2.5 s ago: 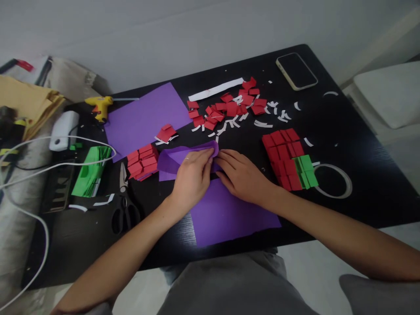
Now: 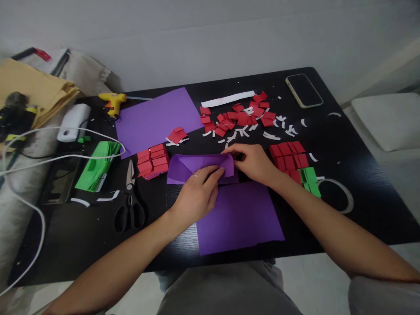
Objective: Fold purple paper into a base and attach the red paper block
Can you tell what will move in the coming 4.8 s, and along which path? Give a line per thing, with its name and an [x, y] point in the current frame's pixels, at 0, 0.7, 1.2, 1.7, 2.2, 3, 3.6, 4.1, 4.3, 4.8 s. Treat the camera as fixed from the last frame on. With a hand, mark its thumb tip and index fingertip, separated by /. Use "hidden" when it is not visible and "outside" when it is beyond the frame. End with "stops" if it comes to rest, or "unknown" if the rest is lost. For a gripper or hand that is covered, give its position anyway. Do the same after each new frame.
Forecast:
folded purple paper: [201, 169] [201, 169] [200, 169] [201, 173] [202, 177] [202, 177] [206, 177] [206, 180] [207, 181] [203, 183]
left hand: [215, 183]/[226, 169] [215, 183]/[226, 169] [215, 184]/[225, 173] [195, 179]/[197, 175] [199, 192]/[206, 182] [195, 194]/[215, 181] [206, 190]/[213, 180] [220, 161]/[234, 163] [221, 156]/[232, 159] [218, 157]/[224, 159]
right hand: [230, 160]/[219, 156] [233, 158]/[221, 154] [231, 156]/[224, 154] [226, 164]/[218, 164] [220, 188]/[213, 177] [230, 189]/[217, 186] [235, 194]/[217, 189] [234, 195]/[220, 193] [239, 185]/[235, 191] [233, 187]/[219, 180]

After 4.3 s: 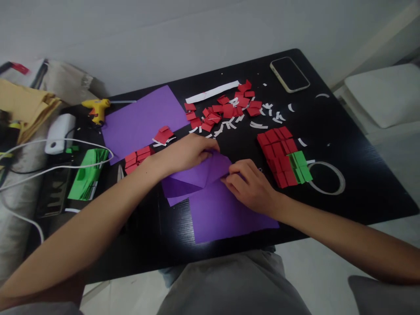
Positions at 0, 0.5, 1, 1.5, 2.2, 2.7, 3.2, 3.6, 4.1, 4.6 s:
left hand: [208, 152]/[220, 153] [206, 153]/[212, 154] [207, 154]/[210, 153] [204, 174]/[210, 164] [204, 189]/[213, 172] [204, 190]/[210, 176] [205, 188]/[210, 175] [204, 190]/[210, 175] [201, 192]/[211, 176] [202, 195]/[209, 185]
right hand: [227, 178]/[225, 185] [223, 181]/[208, 175] [222, 184]/[210, 176] [222, 181]/[213, 175] [225, 171]/[213, 158] [222, 179]/[209, 161] [218, 152]/[204, 155] [216, 151]/[205, 153] [222, 168]/[217, 152] [226, 170]/[216, 172]

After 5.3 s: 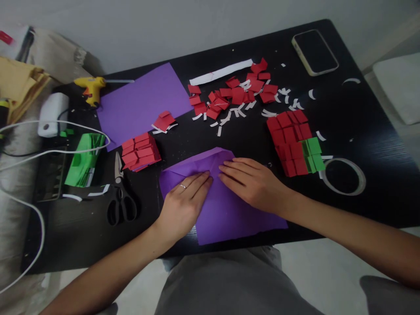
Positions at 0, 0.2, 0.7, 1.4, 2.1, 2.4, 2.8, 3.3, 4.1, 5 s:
left hand: [205, 190]/[213, 180] [206, 190]/[213, 180] [198, 192]/[206, 178] [200, 195]/[217, 174] [203, 194]/[218, 176] [206, 193]/[218, 177] [210, 190]/[218, 176] [209, 191]/[222, 174] [215, 190]/[221, 174] [208, 183]/[222, 173]
right hand: [228, 178]/[219, 177] [229, 178]/[220, 176] [230, 177]/[219, 176] [232, 174]/[219, 174] [241, 167]/[227, 169] [246, 160]/[230, 167] [240, 164]/[226, 167] [236, 163]/[224, 167] [230, 170]/[214, 166] [232, 172]/[217, 173]

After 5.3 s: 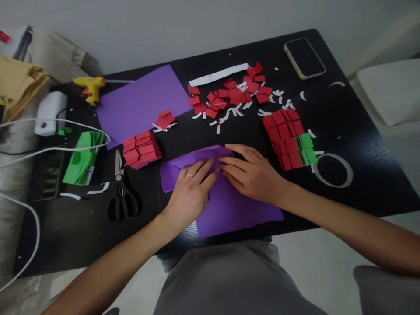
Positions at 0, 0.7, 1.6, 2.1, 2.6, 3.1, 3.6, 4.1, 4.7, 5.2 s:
folded purple paper: [197, 167] [197, 168] [198, 175] [197, 178] [195, 176] [196, 177] stops
left hand: [206, 181]/[220, 170] [214, 185]/[220, 170] [216, 208]/[216, 182] [215, 217]/[216, 192] [177, 189]/[188, 166] [173, 193]/[185, 170] [175, 194]/[185, 173] [172, 197]/[184, 177] [212, 191]/[207, 164] [215, 194]/[209, 166]
right hand: [226, 171]/[219, 170] [225, 171]/[216, 161] [216, 172]/[212, 172] [211, 174]/[195, 162] [215, 172]/[200, 163] [219, 175]/[205, 166] [221, 176]/[206, 168] [217, 175]/[207, 168] [218, 175]/[206, 168] [230, 168]/[219, 158]

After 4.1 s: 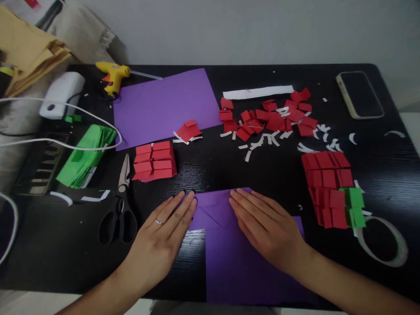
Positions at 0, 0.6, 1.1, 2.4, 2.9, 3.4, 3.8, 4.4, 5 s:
folded purple paper: [213, 209] [216, 209] [216, 210] [223, 214] [222, 215] [220, 216] [220, 214] [239, 237] [218, 237]
left hand: [178, 224]/[198, 204] [229, 232]/[230, 196] [232, 235]/[231, 198] [254, 232]/[253, 197] [254, 232]/[253, 198] [250, 226]/[251, 194] [250, 226]/[252, 196] [252, 202]/[244, 195] [231, 201]/[227, 208]
right hand: [239, 212]/[229, 201] [240, 212]/[227, 201] [255, 207]/[246, 193] [260, 202]/[260, 204] [260, 204]/[251, 190] [261, 205]/[255, 196] [264, 207]/[254, 202] [279, 201]/[273, 202] [241, 202]/[244, 190]

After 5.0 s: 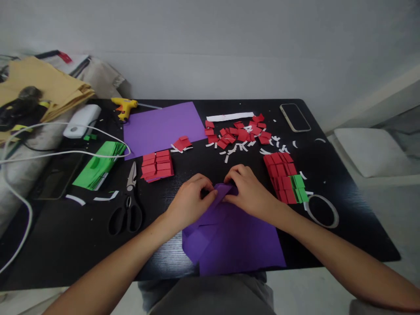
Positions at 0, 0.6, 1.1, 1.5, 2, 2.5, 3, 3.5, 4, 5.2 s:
folded purple paper: [207, 220] [208, 217] [207, 218] [208, 220] [205, 227] [208, 222] [207, 224] [208, 226] [207, 225] [208, 233]
left hand: [215, 190]/[213, 196] [217, 187]/[215, 179] [219, 185]/[216, 190] [221, 191]/[215, 198] [221, 194]/[216, 203] [222, 194]/[214, 203] [223, 199]/[217, 205] [221, 195]/[211, 205] [220, 193]/[210, 203] [225, 200]/[215, 204]
right hand: [225, 194]/[225, 184] [230, 179]/[221, 177] [222, 188]/[217, 182] [224, 187]/[218, 186] [222, 199]/[217, 187] [221, 192]/[218, 189] [220, 189]/[221, 194] [222, 192]/[222, 192] [222, 185]/[222, 191] [219, 191]/[222, 199]

